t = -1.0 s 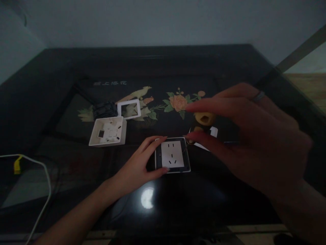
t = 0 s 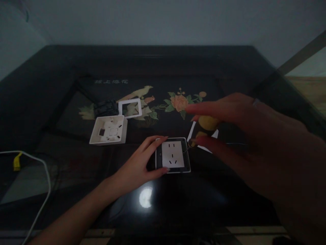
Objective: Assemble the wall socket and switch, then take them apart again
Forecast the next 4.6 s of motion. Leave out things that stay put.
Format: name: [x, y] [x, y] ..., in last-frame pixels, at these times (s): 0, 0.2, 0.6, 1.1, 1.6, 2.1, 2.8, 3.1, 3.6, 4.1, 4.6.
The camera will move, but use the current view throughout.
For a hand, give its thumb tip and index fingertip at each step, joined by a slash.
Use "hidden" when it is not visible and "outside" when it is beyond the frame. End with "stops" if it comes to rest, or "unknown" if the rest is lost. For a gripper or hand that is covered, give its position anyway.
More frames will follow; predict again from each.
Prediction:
yellow and black screwdriver: [202, 130] [201, 137] [202, 131] [201, 136] [203, 136] [204, 134] [201, 141] stops
right hand: [198, 134]/[184, 114] [199, 146]/[181, 120] [202, 137]/[183, 112] [202, 142]/[180, 118] [200, 142]/[180, 115] [202, 139]/[186, 120] [194, 140]/[190, 125] [205, 146]/[189, 126] [208, 154]/[193, 126] [206, 152]/[194, 125] [202, 146]/[193, 132]

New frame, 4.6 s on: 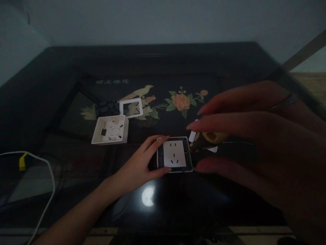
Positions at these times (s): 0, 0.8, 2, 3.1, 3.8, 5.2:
yellow and black screwdriver: [205, 140] [209, 137] [205, 141] [206, 130] [225, 112] [118, 136]
left hand: [168, 168]/[169, 138] [168, 167]/[170, 138] [169, 168]/[170, 137] [169, 168]/[170, 137] [169, 168]/[171, 138] [98, 134]/[100, 118]
right hand: [204, 145]/[195, 130] [216, 151]/[199, 123] [197, 145]/[195, 130] [212, 139]/[195, 108] [221, 117]/[237, 73] [185, 172]/[177, 144]

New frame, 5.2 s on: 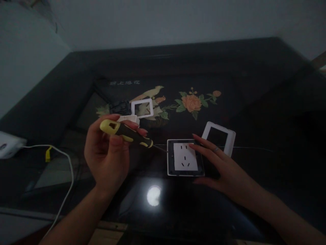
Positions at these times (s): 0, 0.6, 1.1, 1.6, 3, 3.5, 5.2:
yellow and black screwdriver: [133, 136] [139, 140] [138, 140] [143, 141] [170, 130] [170, 141] [165, 133]
left hand: [116, 134]/[118, 119] [119, 141]/[125, 125] [120, 142]/[124, 125] [137, 145]/[120, 121] [179, 148]/[190, 95] [173, 154]/[192, 120] [166, 140]/[178, 115]

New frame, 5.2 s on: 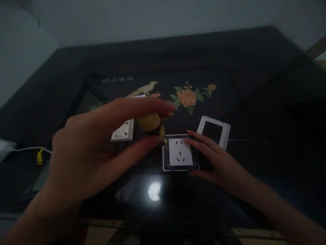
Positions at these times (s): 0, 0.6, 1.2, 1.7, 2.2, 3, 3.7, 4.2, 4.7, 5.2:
yellow and black screwdriver: [154, 128] [156, 131] [155, 126] [154, 127] [158, 123] [153, 127] [150, 124] [163, 128] [159, 127] [158, 129]
left hand: [156, 136]/[167, 109] [161, 131]/[171, 97] [155, 133]/[174, 103] [157, 133]/[163, 108] [158, 133]/[174, 98] [166, 137]/[162, 112] [153, 138]/[167, 82] [158, 138]/[181, 99] [157, 138]/[172, 88] [158, 140]/[174, 101]

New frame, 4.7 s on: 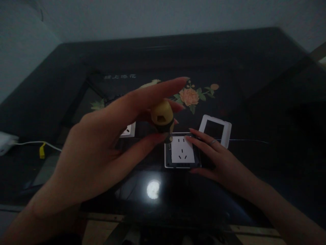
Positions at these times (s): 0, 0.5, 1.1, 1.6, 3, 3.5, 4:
yellow and black screwdriver: [165, 122] [163, 124] [161, 125] [165, 122] hidden [157, 120] hidden
left hand: [162, 133]/[180, 82] [163, 135]/[181, 95] [166, 136]/[170, 106] [168, 141]/[191, 94] [169, 132]/[174, 88] [167, 138]/[181, 93] unknown

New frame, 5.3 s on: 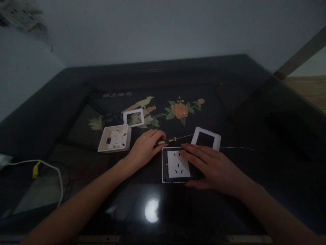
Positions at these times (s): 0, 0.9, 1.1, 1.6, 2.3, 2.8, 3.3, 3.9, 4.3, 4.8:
five-hole socket module with white face and dark back: [178, 164] [178, 164] [178, 165] [176, 164] [179, 168] [178, 171] [177, 176] [177, 183] [181, 184] [177, 161]
left hand: [164, 142]/[165, 140] [170, 183]/[176, 153] [171, 183]/[176, 154] [173, 185]/[174, 153] [168, 175]/[172, 156] [167, 171]/[169, 161] [166, 172]/[167, 169] [163, 173]/[160, 170] [154, 155]/[153, 157] [142, 138]/[146, 135]
right hand: [185, 180]/[180, 155] [185, 190]/[180, 153] [185, 191]/[180, 154] [185, 176]/[176, 160] [191, 161]/[179, 161] [186, 167]/[177, 171] [184, 169]/[180, 180] [189, 169]/[179, 182] [190, 168]/[181, 179] [189, 163]/[177, 158]

